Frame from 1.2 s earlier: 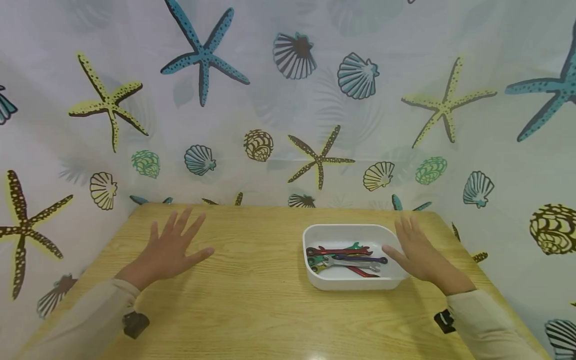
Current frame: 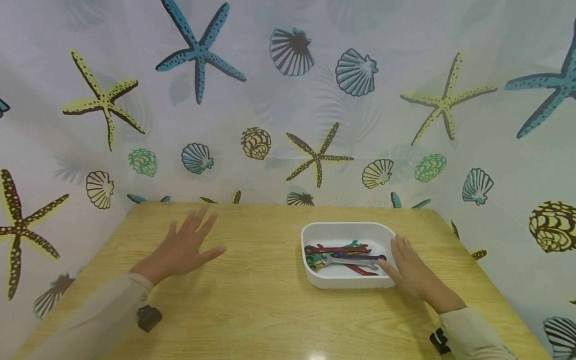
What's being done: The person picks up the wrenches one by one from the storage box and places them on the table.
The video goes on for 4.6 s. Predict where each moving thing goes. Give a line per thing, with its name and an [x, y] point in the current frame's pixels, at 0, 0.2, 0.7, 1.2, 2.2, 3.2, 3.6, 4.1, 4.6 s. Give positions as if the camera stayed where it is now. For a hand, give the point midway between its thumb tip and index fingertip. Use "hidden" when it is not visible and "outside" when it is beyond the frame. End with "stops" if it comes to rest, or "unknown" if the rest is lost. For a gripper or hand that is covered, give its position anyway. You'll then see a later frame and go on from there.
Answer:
left hand: [225, 227] [243, 221] [301, 220] [334, 233] [342, 243] [339, 247] [340, 250] stops

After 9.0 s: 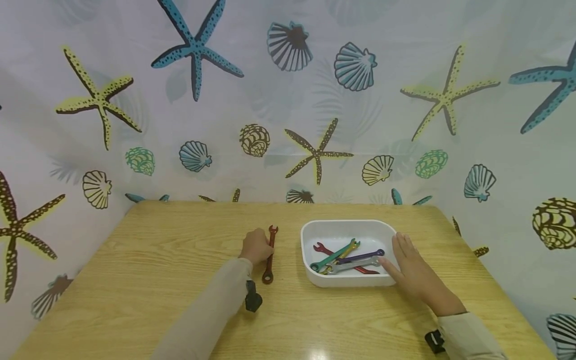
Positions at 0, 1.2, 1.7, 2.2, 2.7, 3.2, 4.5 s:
left hand: [273, 246] [275, 237] [300, 215] [343, 231] [360, 250] [355, 256] [353, 257]

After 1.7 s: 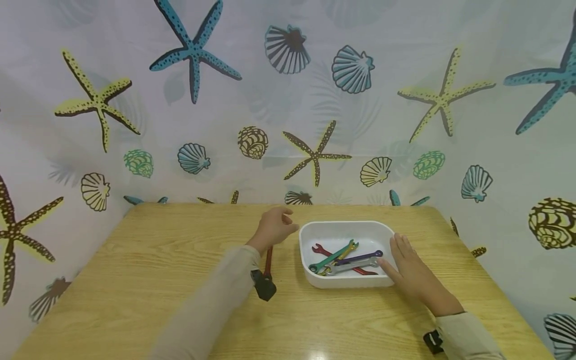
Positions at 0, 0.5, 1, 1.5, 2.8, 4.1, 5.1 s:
silver wrench: [353, 265] [353, 265] [353, 265] [353, 263] [351, 265] [351, 249] [321, 212]
left hand: [298, 218] [341, 233] [358, 253] [353, 258] [351, 260] [348, 248] [324, 209]

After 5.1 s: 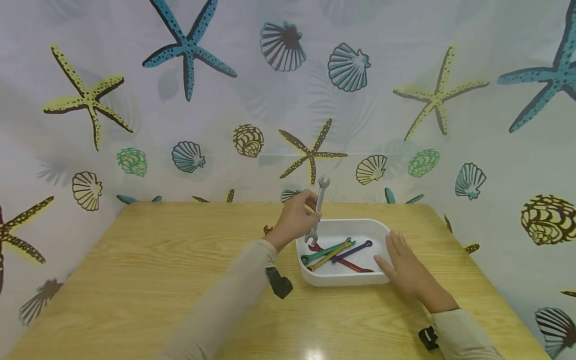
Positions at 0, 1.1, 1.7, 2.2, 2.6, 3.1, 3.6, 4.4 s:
silver wrench: [318, 211] [240, 244] [243, 253] stops
left hand: [320, 208] [246, 239] [249, 247] [250, 249] [249, 249] [248, 247] [248, 247] [251, 243]

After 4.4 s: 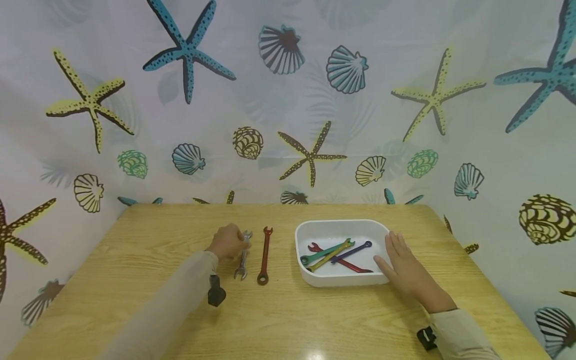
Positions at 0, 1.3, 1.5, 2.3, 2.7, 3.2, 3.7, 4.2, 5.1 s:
left hand: [251, 244] [327, 222] [334, 227] [332, 245] [330, 248] [331, 251] [333, 252] [333, 249] [335, 243]

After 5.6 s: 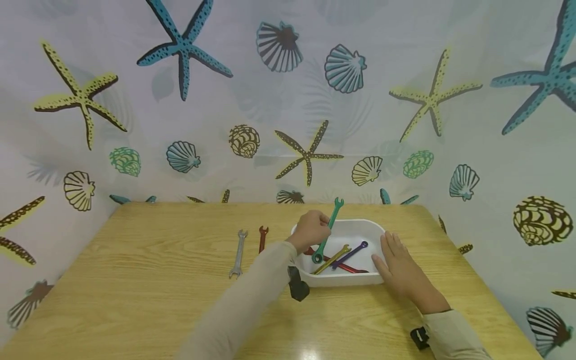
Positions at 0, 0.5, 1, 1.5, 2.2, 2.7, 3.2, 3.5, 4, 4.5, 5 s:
green wrench: [328, 230] [305, 223] [269, 226] [231, 238] [218, 254] stops
left hand: [329, 225] [308, 218] [273, 220] [238, 230] [225, 246] [225, 249] [223, 249] [223, 249] [223, 249] [223, 248] [242, 228]

